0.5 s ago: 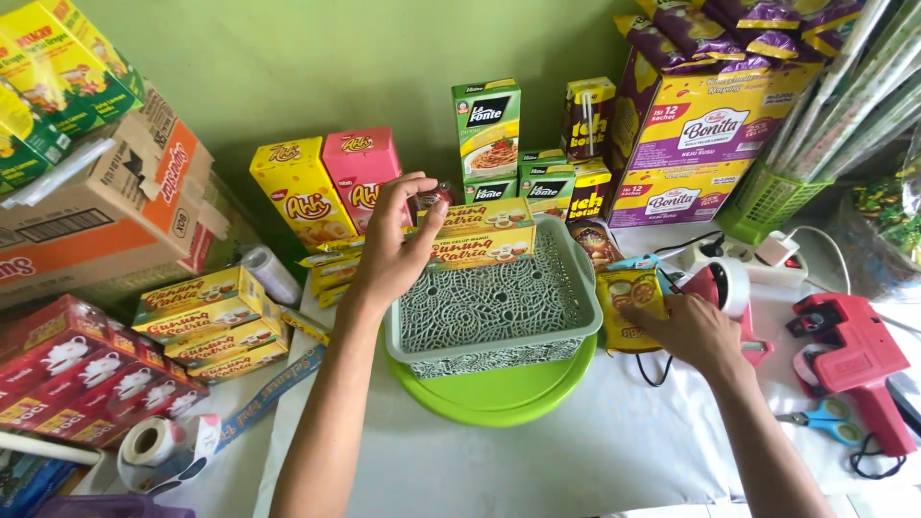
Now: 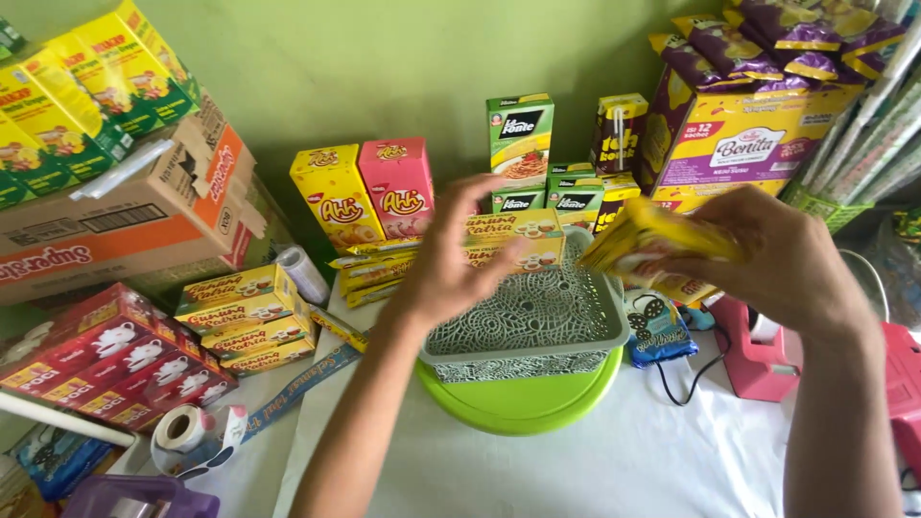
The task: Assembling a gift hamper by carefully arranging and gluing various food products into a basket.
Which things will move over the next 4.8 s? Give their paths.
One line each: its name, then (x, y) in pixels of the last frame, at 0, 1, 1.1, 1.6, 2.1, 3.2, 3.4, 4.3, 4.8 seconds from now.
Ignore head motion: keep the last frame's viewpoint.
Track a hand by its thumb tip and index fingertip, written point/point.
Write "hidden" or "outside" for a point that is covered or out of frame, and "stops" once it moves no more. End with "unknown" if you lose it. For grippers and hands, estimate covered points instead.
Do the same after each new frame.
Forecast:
yellow biscuit packet: (655, 245) (595, 209) (605, 207) (588, 226) (605, 212) (584, 234) (580, 239) (590, 255) (587, 240)
left hand: (526, 245)/(509, 180) (569, 272)/(549, 199) (561, 266)/(539, 199) (537, 265)/(534, 231) (537, 265)/(535, 235) (561, 280)/(546, 229) (561, 282)/(545, 233) (549, 264)/(536, 209) (546, 252)/(544, 224)
right hand: (676, 273)/(698, 220) (617, 217)/(598, 175) (623, 210)/(600, 175) (619, 227)/(585, 195) (600, 223)/(644, 201) (602, 225)/(581, 189) (602, 233)/(580, 194) (643, 210)/(631, 194) (621, 199)/(604, 183)

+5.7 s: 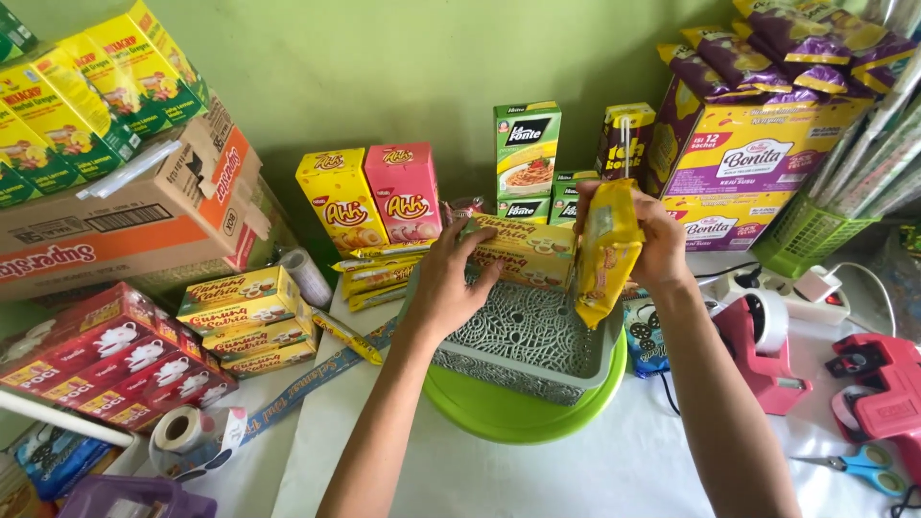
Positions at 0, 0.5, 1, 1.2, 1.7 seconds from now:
yellow biscuit packet: (607, 250) (592, 258) (595, 259) (607, 254) (588, 259)
yellow Gunung Satria box: (521, 252) (529, 251) (496, 245) (496, 245) (528, 247)
left hand: (503, 260)/(494, 227) (545, 257)/(519, 212) (625, 229)/(590, 226) (633, 246)/(589, 218) (534, 265)/(534, 248)
right hand: (623, 210)/(583, 184) (617, 209)/(577, 197) (615, 171)/(579, 196) (636, 171)/(619, 168) (633, 175)/(564, 219)

